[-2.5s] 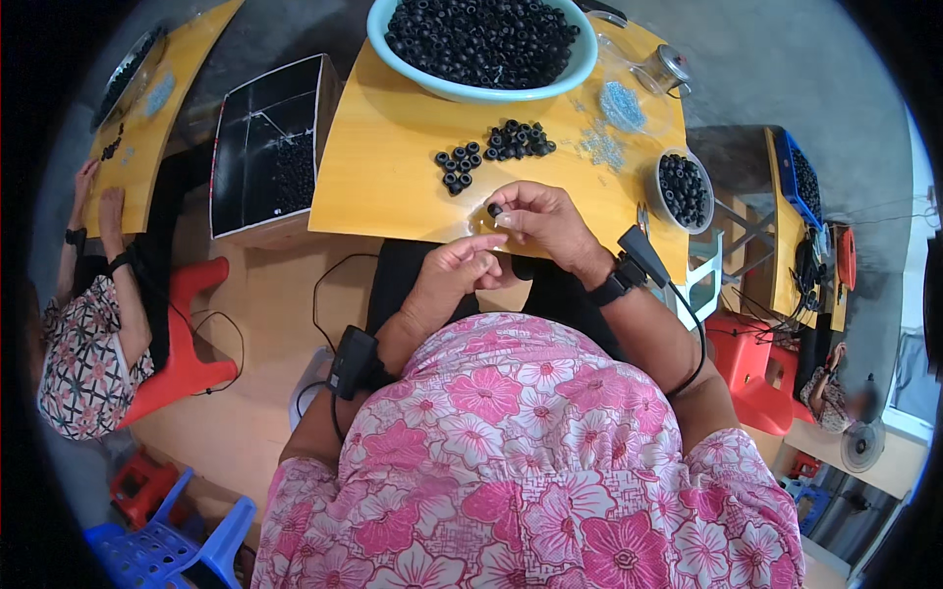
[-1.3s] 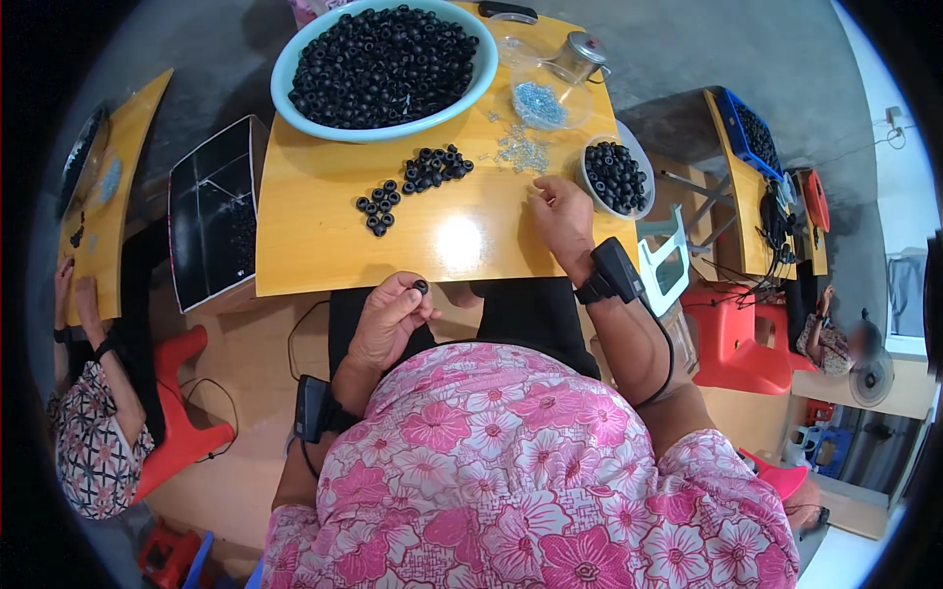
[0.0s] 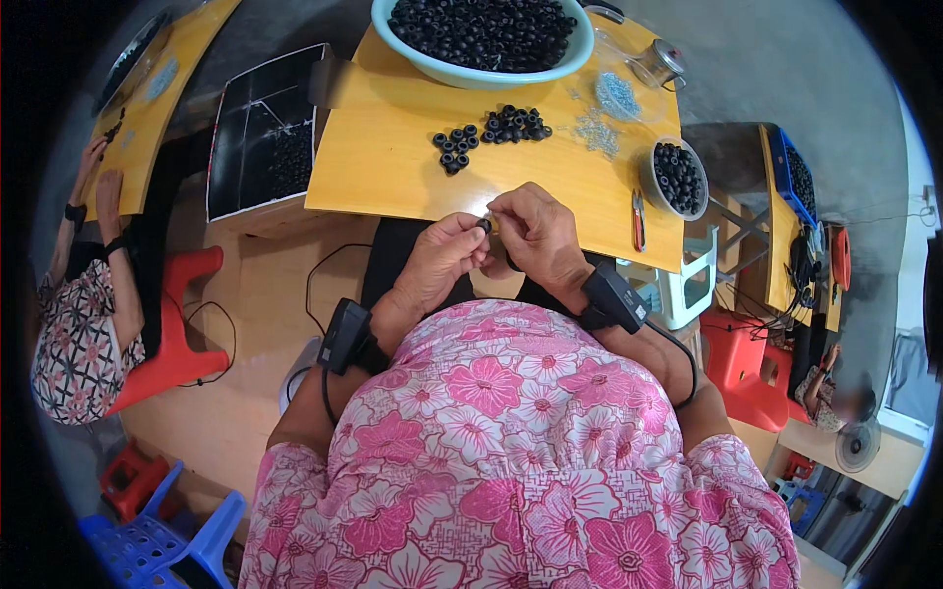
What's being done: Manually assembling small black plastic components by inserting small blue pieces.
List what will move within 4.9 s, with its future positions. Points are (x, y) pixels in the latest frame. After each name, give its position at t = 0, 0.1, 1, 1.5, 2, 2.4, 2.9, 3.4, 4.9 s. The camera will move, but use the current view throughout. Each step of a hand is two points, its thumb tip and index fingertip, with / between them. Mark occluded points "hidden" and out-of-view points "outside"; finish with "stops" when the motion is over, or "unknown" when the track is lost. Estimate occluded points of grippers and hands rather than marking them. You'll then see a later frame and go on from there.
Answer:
right hand: (501, 218)/(498, 210) (497, 220)/(496, 210) (498, 225)/(495, 215) (495, 215)/(487, 199) (493, 217)/(485, 206) (496, 213)/(489, 207) (493, 225)/(487, 214) (493, 235)/(490, 218) (521, 154)/(522, 143)

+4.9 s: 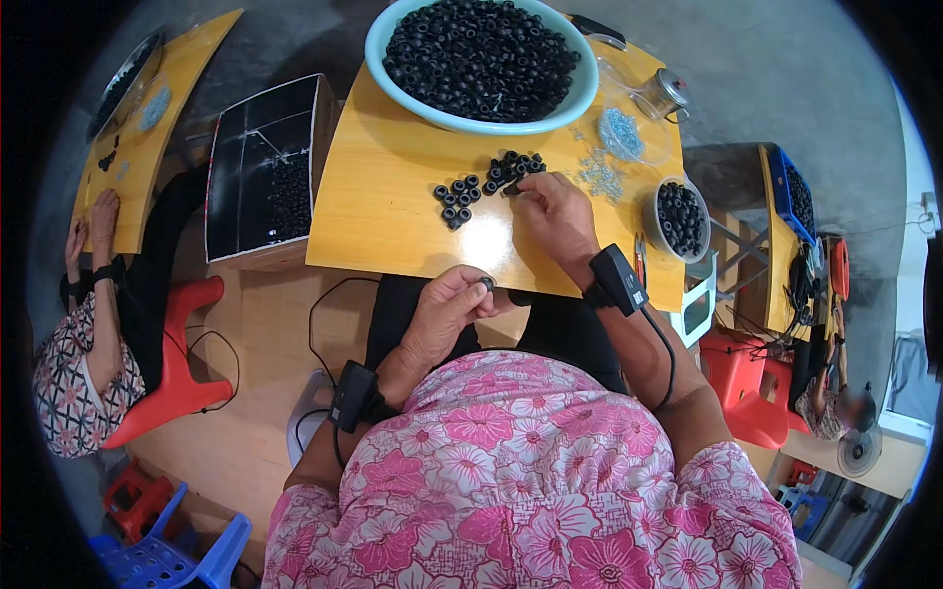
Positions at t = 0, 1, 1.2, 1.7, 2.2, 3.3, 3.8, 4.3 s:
small black plastic cap: hidden hidden hidden hidden (506, 195) (522, 248) (510, 278) (506, 284)
left hand: (481, 286)/(488, 282) (482, 287)/(489, 281) (482, 287)/(488, 281) (482, 287)/(488, 281) (481, 286)/(488, 280) (484, 288)/(494, 282) (488, 294)/(495, 284) (497, 303)/(501, 293)
right hand: (525, 201)/(526, 189) (518, 193)/(515, 184) (513, 189)/(510, 182) (508, 190)/(507, 183) (510, 200)/(507, 191) (531, 251)/(519, 238) (519, 280)/(509, 273) (514, 282)/(505, 278)

